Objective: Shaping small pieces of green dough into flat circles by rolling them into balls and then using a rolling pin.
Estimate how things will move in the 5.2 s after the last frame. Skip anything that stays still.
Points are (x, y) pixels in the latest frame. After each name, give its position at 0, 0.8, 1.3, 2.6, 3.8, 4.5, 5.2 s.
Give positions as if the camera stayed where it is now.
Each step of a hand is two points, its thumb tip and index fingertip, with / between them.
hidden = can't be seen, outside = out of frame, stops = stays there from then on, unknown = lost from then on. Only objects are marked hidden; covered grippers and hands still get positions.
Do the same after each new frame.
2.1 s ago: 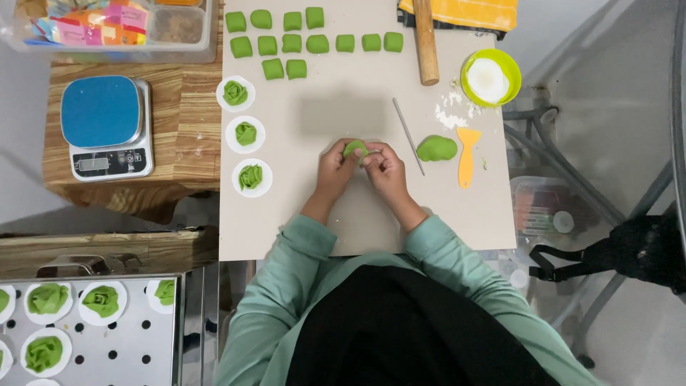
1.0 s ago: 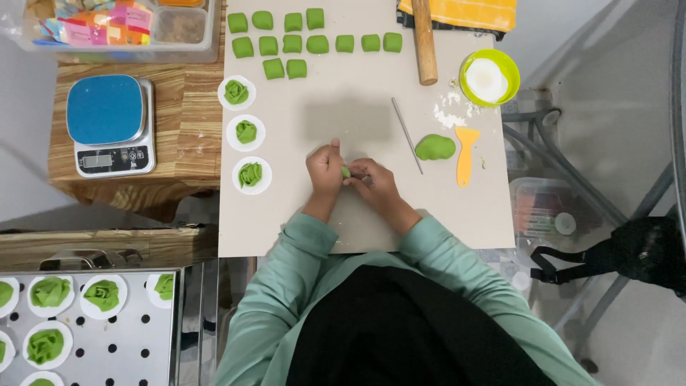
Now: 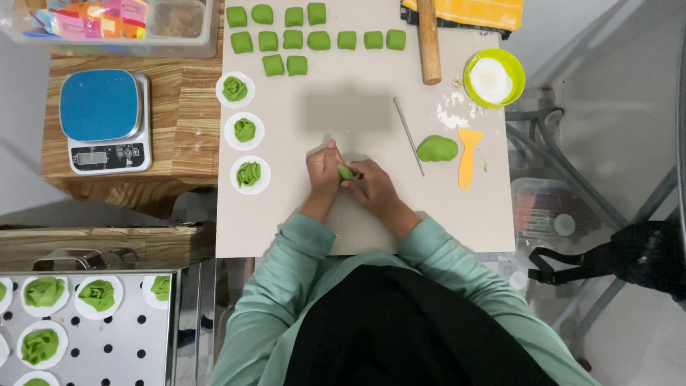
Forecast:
left hand: (331, 141)/(345, 166) (326, 142)/(337, 169) (334, 147)/(350, 159) (330, 143)/(336, 169) (333, 144)/(344, 162) (319, 150)/(350, 152) (317, 141)/(341, 159)
right hand: (344, 181)/(347, 164) (341, 181)/(347, 169) (356, 167)/(356, 164) (342, 181)/(349, 171) (355, 166)/(356, 164) stops

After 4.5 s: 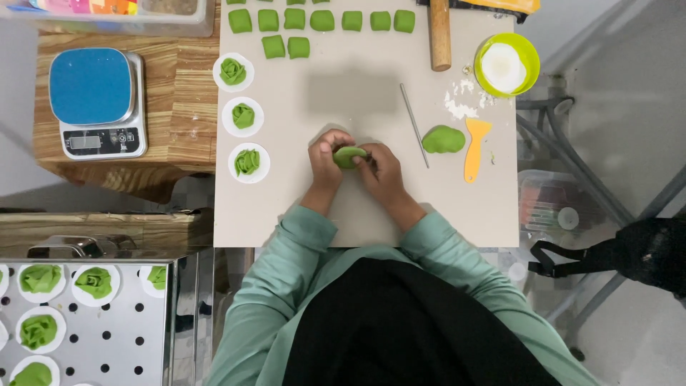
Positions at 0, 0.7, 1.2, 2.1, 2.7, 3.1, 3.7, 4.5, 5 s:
left hand: (319, 141)/(352, 143) (318, 131)/(342, 150) (337, 133)/(347, 155) (335, 131)/(340, 159) (338, 134)/(351, 153) (319, 129)/(341, 151) (362, 163)/(355, 143) (363, 187)/(341, 155) (329, 173)/(323, 195)
right hand: (356, 158)/(357, 155) (352, 161)/(352, 159) (348, 167)/(354, 157) (344, 172)/(352, 154) (351, 163)/(350, 159) (349, 165)/(350, 161) (376, 140)/(376, 129) (377, 139)/(371, 135) (419, 75)/(419, 94)

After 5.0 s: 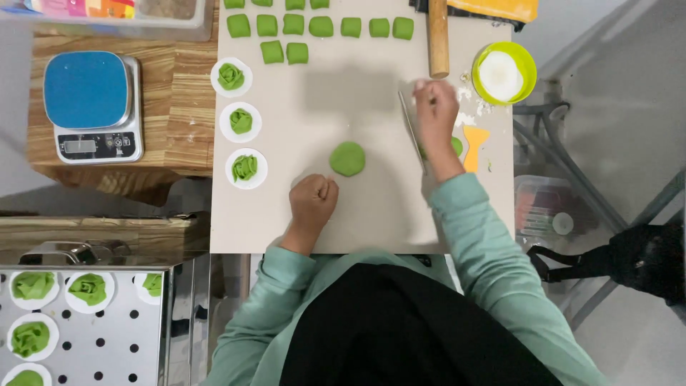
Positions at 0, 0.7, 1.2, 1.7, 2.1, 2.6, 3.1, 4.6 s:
small round piece of green dough: (347, 159) (347, 159) (348, 160) (348, 160) (348, 160) (348, 160) (322, 152) (357, 146)
wooden rolling pin: (437, 27) (434, 42) (358, 164) (354, 148) (357, 165) (351, 143) (320, 151) (383, 140)
left hand: (328, 179)/(321, 202) (375, 183)/(361, 148) (332, 142)/(313, 120) (323, 124)/(297, 92) (333, 158)/(311, 128) (321, 126)/(325, 116) (349, 152)/(303, 142) (332, 153)/(309, 132)
right hand: (418, 83)/(418, 102) (421, 86)/(448, 55) (379, 175)/(376, 147) (378, 123)/(382, 103) (378, 160)/(384, 132) (364, 145)/(370, 119) (346, 176)/(355, 153) (395, 171)/(400, 139)

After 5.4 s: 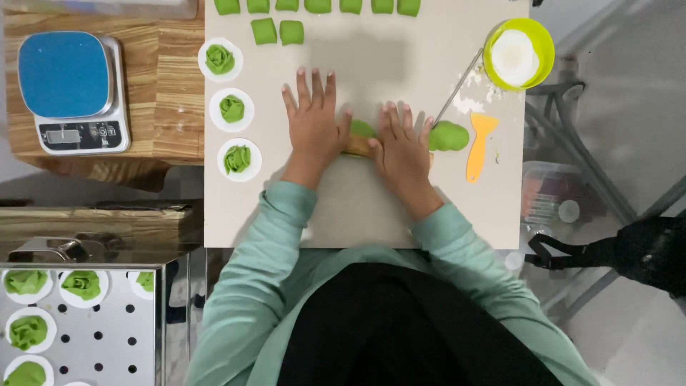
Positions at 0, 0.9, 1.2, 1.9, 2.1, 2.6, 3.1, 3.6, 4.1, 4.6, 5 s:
small round piece of green dough: (357, 138) (357, 138) (357, 138) (357, 138) (361, 142) (359, 140) (356, 146) (345, 152) stops
wooden rolling pin: (368, 147) (366, 140) (367, 130) (392, 86) (432, 75) (427, 57) (420, 55) stops
left hand: (350, 108)/(331, 74) (354, 107)/(330, 76) (344, 92)/(326, 66) (334, 154)/(319, 122) (379, 166)/(367, 130) (360, 130)/(358, 115) (356, 138)/(358, 128) (302, 159)/(295, 138) (306, 163)/(305, 143) (339, 175)/(329, 145) (345, 179)/(334, 150)
right hand: (370, 139)/(384, 108) (369, 123)/(379, 93) (372, 115)/(381, 82) (409, 122)/(425, 94) (423, 92)/(447, 66) (408, 97)/(427, 56) (463, 129)/(468, 107) (475, 120)/(441, 91) (335, 198)/(344, 146) (423, 132)/(440, 97) (452, 117)/(461, 100)

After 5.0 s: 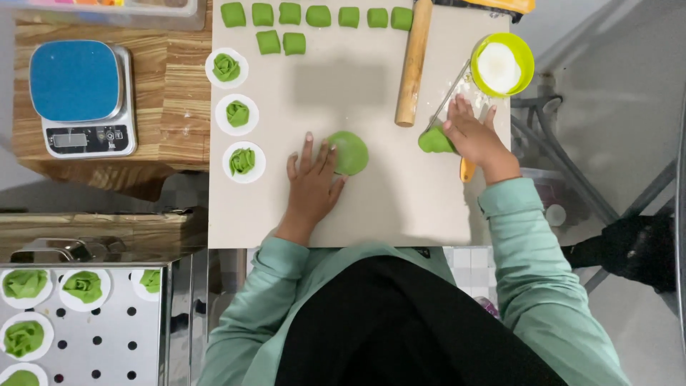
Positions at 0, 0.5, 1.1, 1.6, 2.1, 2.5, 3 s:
left hand: (346, 176)/(335, 148) (309, 162)/(295, 135) (303, 162)/(293, 134) (307, 164)/(297, 136) (355, 186)/(337, 147) (361, 183)/(338, 143) (357, 177)/(338, 143)
right hand: (445, 117)/(452, 103) (326, 214)/(329, 161) (331, 215)/(337, 166) (314, 208)/(319, 163) (436, 170)/(454, 142) (463, 150)/(462, 126) (452, 118)/(449, 123)

